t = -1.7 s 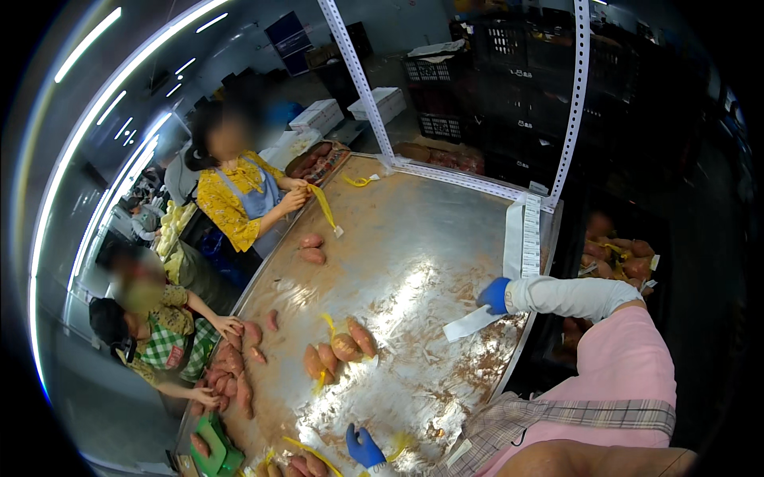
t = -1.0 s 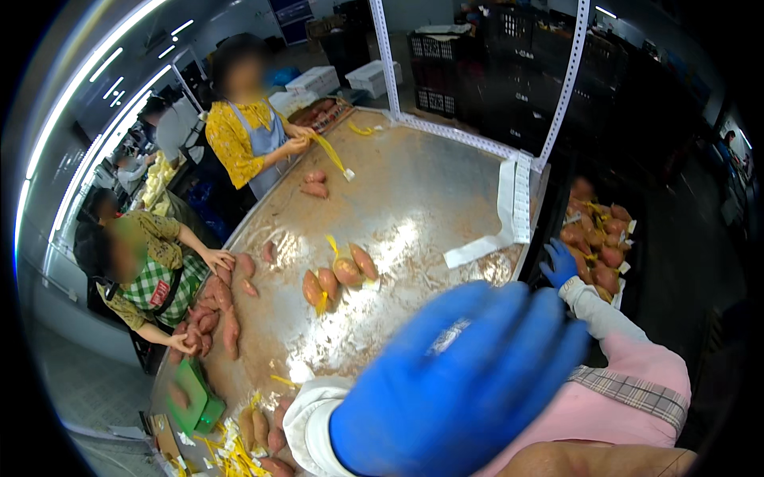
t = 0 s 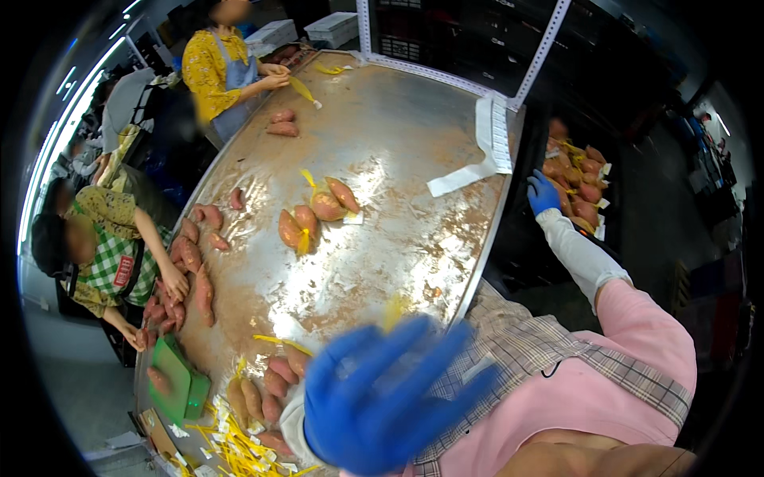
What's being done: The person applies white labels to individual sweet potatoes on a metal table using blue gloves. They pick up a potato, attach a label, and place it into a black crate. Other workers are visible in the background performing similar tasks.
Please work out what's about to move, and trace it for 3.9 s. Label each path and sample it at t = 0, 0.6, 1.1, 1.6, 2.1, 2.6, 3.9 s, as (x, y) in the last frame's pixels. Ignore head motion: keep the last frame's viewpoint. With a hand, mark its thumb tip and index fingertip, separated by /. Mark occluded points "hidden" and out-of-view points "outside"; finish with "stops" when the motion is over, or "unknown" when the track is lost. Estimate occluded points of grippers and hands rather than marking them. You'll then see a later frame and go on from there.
net bag of sweet potatoes with white tag: (334, 200) (334, 200) (334, 200) (334, 200) (331, 201) (356, 231) (364, 230)
yellow mesh net bag: (393, 311) (393, 311) (393, 311) (393, 311) (393, 311) (415, 332) (387, 317)
left hand: (426, 375)/(461, 346) (369, 362)/(340, 357) (367, 362)/(344, 359) (375, 361)/(356, 355) (371, 365)/(347, 366) (400, 362)/(376, 354) (373, 370)/(372, 366)
right hand: (531, 187)/(531, 179) (533, 190)/(532, 182) (535, 190)/(534, 183) (402, 222)/(403, 188) (322, 218)/(323, 184) (361, 248)/(357, 214) (408, 263)/(404, 265)

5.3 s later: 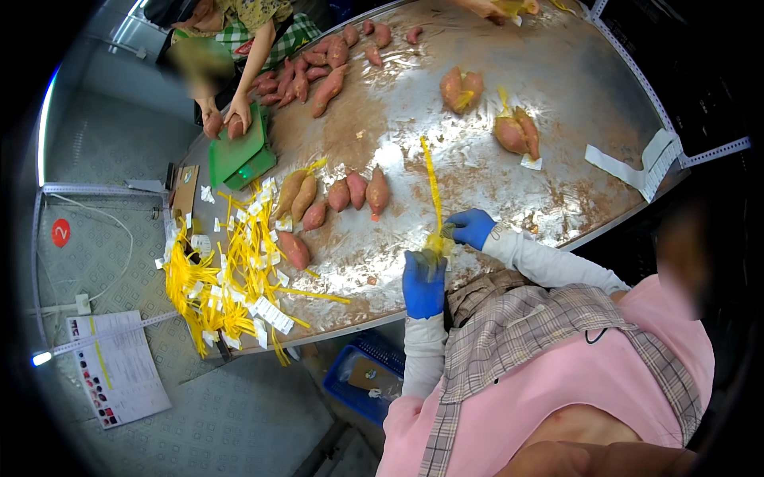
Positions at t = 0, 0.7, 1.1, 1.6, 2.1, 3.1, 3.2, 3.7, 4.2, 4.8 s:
yellow mesh net bag: (437, 243) (474, 255) (415, 229) (344, 238) (364, 233) (371, 183) (367, 174) (342, 195) (330, 259) (366, 268)
tapered reddish sweet potato: (377, 191) (377, 191) (377, 191) (377, 191) (377, 191) (387, 185) (385, 177) (389, 206) (377, 244) (391, 260)
small pink sweet potato: (356, 190) (356, 190) (356, 190) (356, 190) (356, 190) (353, 168) (353, 165) (347, 200) (357, 232) (369, 271)
left hand: (405, 256)/(420, 254) (376, 281)/(385, 269) (398, 264)/(393, 251) (341, 238)/(358, 232) (353, 236)/(368, 241) (367, 179)/(364, 189) (370, 179)/(364, 188) (354, 214)/(352, 203) (349, 235)/(359, 222) (358, 253)/(349, 229)
right hand: (447, 231)/(445, 228) (457, 273)/(441, 261) (443, 193)/(438, 198) (412, 216)/(406, 220) (414, 208)/(407, 211) (376, 168)/(390, 170) (371, 165)/(384, 163) (380, 198)/(371, 188) (359, 226)/(353, 221) (375, 255)/(372, 251)

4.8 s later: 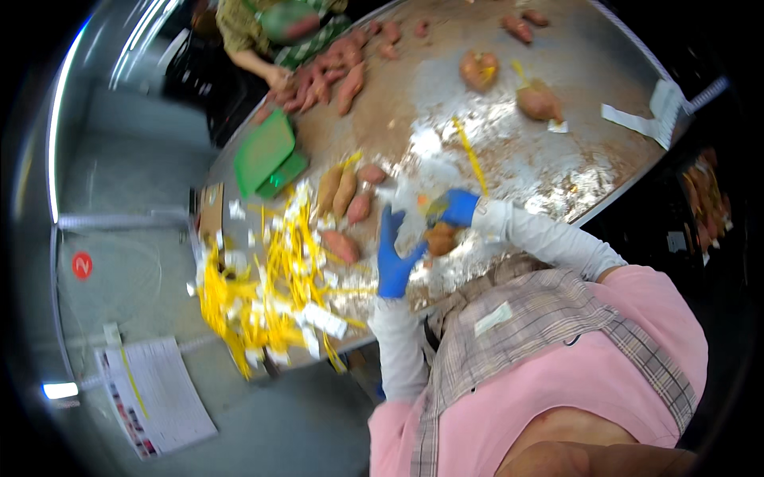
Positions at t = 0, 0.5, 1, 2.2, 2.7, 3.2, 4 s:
yellow mesh net bag: (439, 231) (448, 234) (454, 203) (467, 214) (460, 232) stops
tapered reddish sweet potato: (445, 238) (452, 224) (459, 209) hidden hidden hidden hidden
small pink sweet potato: (434, 242) (438, 226) (442, 210) hidden hidden hidden hidden
left hand: (418, 229)/(404, 207) (450, 227)/(445, 219) (440, 193)/(437, 190) (427, 187)/(412, 164) (434, 214)/(429, 206) (448, 232)/(448, 232) (446, 228)/(451, 223)
right hand: (431, 233)/(426, 231) (450, 224)/(449, 212) (479, 209)/(478, 218) (446, 221)/(439, 212) (452, 232)/(450, 219) (456, 218)/(456, 205) (461, 224)/(461, 217)

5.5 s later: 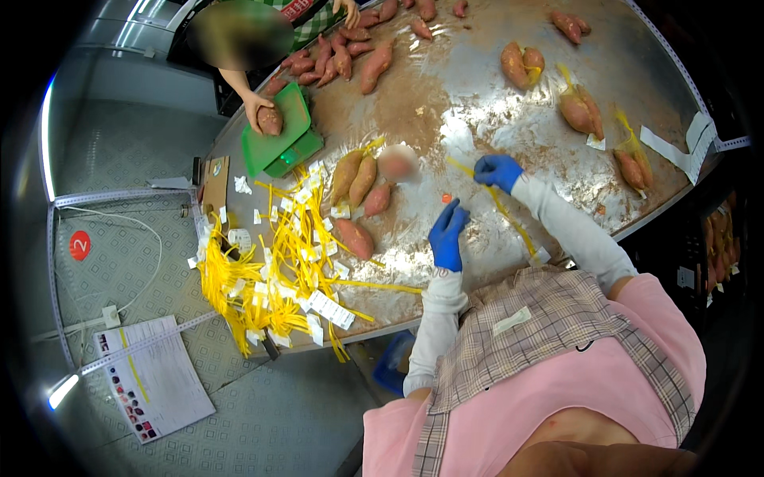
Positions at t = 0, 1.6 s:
yellow mesh net bag: (499, 203) (472, 208)
right hand: (477, 176)/(479, 174) (494, 196)/(496, 196)

